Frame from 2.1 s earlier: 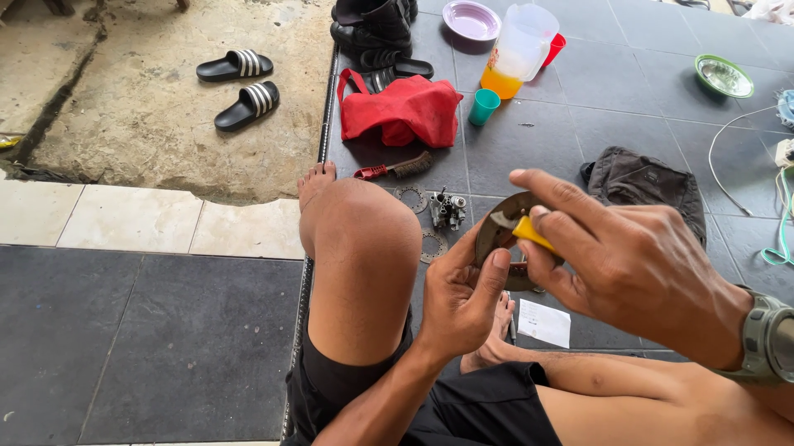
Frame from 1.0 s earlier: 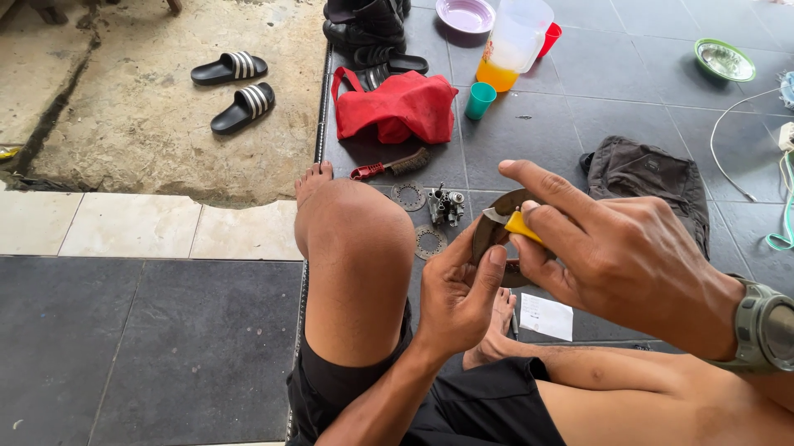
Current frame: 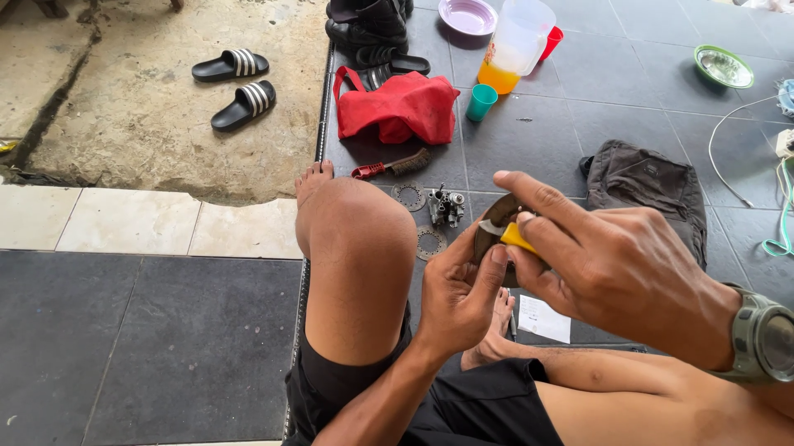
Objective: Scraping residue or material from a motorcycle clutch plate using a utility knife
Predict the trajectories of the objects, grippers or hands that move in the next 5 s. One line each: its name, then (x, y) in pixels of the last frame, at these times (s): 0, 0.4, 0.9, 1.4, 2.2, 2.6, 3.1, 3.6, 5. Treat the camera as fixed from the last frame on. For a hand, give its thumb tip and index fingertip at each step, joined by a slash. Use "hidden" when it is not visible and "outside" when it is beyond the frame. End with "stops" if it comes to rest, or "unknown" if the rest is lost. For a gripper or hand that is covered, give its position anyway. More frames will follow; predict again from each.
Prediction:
ring-shaped metal clutch plate: (515, 240) (517, 240) (513, 241) (499, 263) (454, 228) (455, 227) (458, 213) stops
yellow utility knife: (519, 237) (527, 231) (586, 196) (559, 218) (507, 175) (510, 172) (522, 161) (516, 163) (535, 159)
left hand: (503, 249)/(512, 213) (502, 251)/(509, 213) (485, 249)/(507, 219) (456, 255)/(485, 252) (404, 244)/(438, 217) (395, 247)/(439, 213) (426, 237)/(447, 197) (377, 231)/(446, 200) (410, 236)/(458, 242)
right hand: (522, 240)/(545, 243) (525, 235)/(551, 239) (557, 194)/(586, 175) (523, 243)/(539, 213) (469, 197)/(496, 164) (473, 195)/(496, 160) (485, 183)/(512, 139) (478, 186)/(506, 144) (491, 172)/(525, 140)

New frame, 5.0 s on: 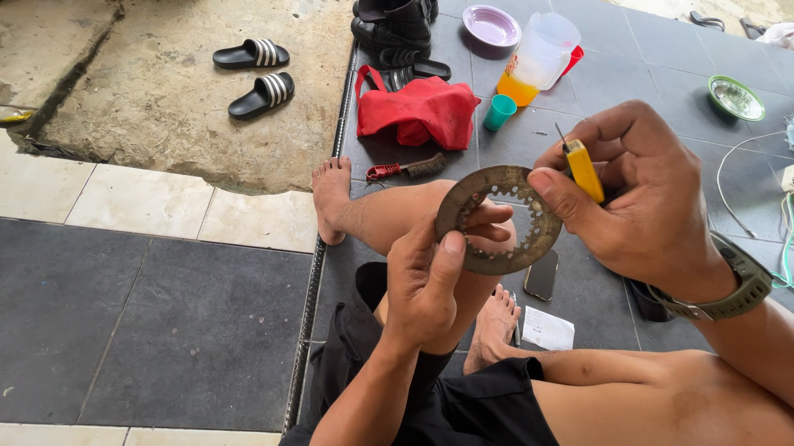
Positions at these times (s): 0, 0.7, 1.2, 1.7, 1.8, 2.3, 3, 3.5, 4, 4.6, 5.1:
yellow utility knife: (583, 170) (527, 208) (548, 204) (543, 215) (544, 214) (541, 214) (554, 219) (582, 207) (553, 212) (552, 219) (538, 229)
left hand: (457, 235)/(498, 245) (471, 240)/(497, 213) (466, 238)/(488, 202) (467, 241)/(493, 204) (466, 241)/(494, 207) (465, 240)/(493, 209) (462, 244)/(486, 206) (455, 238)/(490, 200) (466, 247)/(480, 195) (466, 255)/(486, 185) (465, 252)/(483, 184)
right hand: (536, 179)/(574, 150) (510, 222)/(516, 194) (505, 218)/(504, 201) (518, 220)/(516, 219) (524, 213)/(517, 213) (519, 212)/(517, 218) (513, 232)/(520, 223) (531, 214)/(541, 204) (513, 221)/(516, 211) (513, 228)/(524, 222) (509, 235)/(526, 237)

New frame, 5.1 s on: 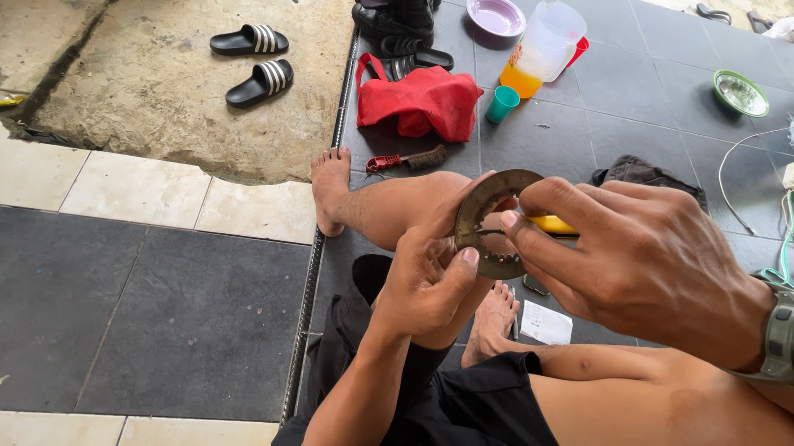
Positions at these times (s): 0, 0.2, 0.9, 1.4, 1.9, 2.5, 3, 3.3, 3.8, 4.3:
ring-shaped metal clutch plate: (505, 224) (505, 225) (420, 203) (462, 231) (474, 247) (484, 257) (485, 260) (484, 262) (482, 265) (479, 259)
yellow utility knife: (548, 225) (573, 208) (578, 195) (513, 304) (559, 247) (536, 241) (525, 253) (524, 250) (521, 250) (517, 242)
left hand: (472, 249)/(491, 178) (471, 251)/(490, 180) (428, 212)/(425, 146) (378, 214)/(416, 137) (381, 225)/(495, 167) (418, 219)/(521, 189) (423, 208)/(535, 199) (427, 208)/(539, 202) (427, 210)/(533, 225) (442, 212)/(504, 250)
right hand: (518, 231)/(535, 234) (526, 212)/(538, 210) (528, 197)/(549, 183) (516, 281)/(499, 265) (550, 275)/(575, 222) (498, 264)/(515, 242) (506, 269)/(509, 261) (508, 254)/(526, 268) (497, 265)/(523, 271) (483, 259)/(500, 252)

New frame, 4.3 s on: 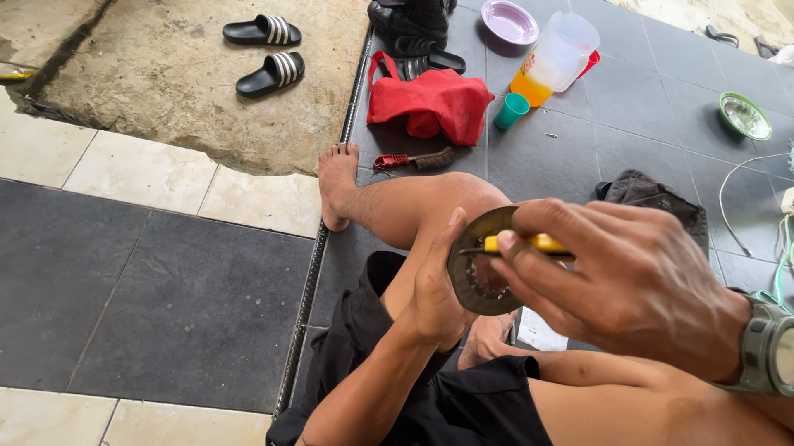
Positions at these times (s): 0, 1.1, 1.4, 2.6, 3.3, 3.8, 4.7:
yellow utility knife: (537, 244) (539, 236) (540, 236) (527, 252) (531, 255) stops
left hand: (458, 212)/(519, 253) (466, 210)/(509, 254) (467, 211)/(523, 245) (466, 210)/(532, 242) (463, 208)/(541, 231) (466, 205)/(553, 211) (466, 208)/(540, 232)
right hand: (502, 260)/(520, 253) (501, 254)/(523, 243) (510, 250)/(527, 249) (511, 256)/(520, 254) (519, 258)/(528, 259) (525, 261)/(531, 269) (520, 264)/(531, 274)

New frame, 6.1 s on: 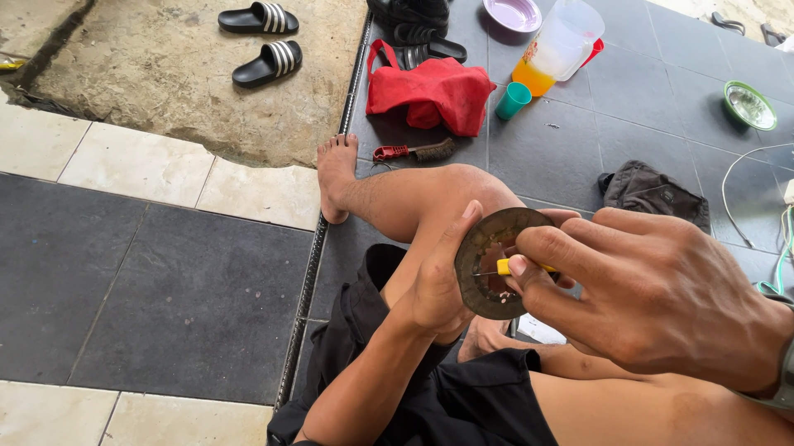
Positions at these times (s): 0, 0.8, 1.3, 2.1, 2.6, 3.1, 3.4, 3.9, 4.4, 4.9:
ring-shaped metal clutch plate: (506, 264) (509, 264) (505, 263) (508, 265) (507, 265) (501, 263) (503, 261) (505, 262) (516, 254) (537, 275)
yellow utility knife: (511, 266) (507, 270) (504, 265) (507, 269) (505, 265) (584, 254) (603, 221) (564, 216) (567, 222) (570, 237)
left hand: (477, 204)/(549, 240) (483, 203)/(570, 224) (480, 200)/(566, 221) (484, 203)/(562, 233) (480, 205)/(544, 248) (467, 199)/(557, 229) (461, 198)/(569, 215) (454, 198)/(557, 229) (463, 197)/(561, 194) (488, 225)/(583, 231)
right hand: (532, 284)/(535, 282) (532, 281)/(537, 282) (517, 311)/(533, 277) (509, 325)/(540, 283) (522, 290)/(536, 279) (544, 283)/(574, 268) (580, 240)/(620, 219) (553, 235)/(583, 218) (560, 233)/(570, 221) (564, 254)/(574, 233)

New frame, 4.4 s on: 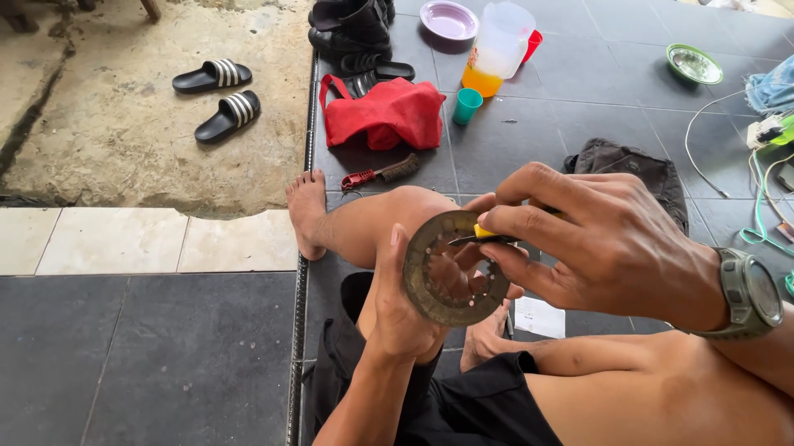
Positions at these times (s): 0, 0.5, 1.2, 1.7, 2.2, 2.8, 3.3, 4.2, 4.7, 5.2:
ring-shaped metal clutch plate: (459, 268) (487, 281) (471, 271) (461, 265) (478, 267) (480, 275) (481, 275) (489, 282) stops
yellow utility knife: (490, 232) (498, 244) (505, 237) (492, 217) (482, 226) (477, 241) (476, 235) (482, 236) (483, 241) (489, 242)
left hand: (395, 225)/(492, 201) (429, 244)/(523, 230) (409, 244)/(484, 203) (398, 247)/(464, 198) (420, 252)/(473, 201) (424, 252)/(484, 214) (421, 247)/(506, 217) (433, 247)/(525, 248) (433, 248)/(498, 212) (431, 247)/(501, 213)
right hand: (486, 243)/(492, 230) (495, 261)/(501, 239) (495, 253)/(493, 229) (482, 231)/(484, 207) (459, 241)/(492, 227) (455, 259)/(502, 241) (461, 246)/(511, 242) (470, 245)/(516, 245) (468, 252)/(516, 247) (474, 255)/(519, 248)

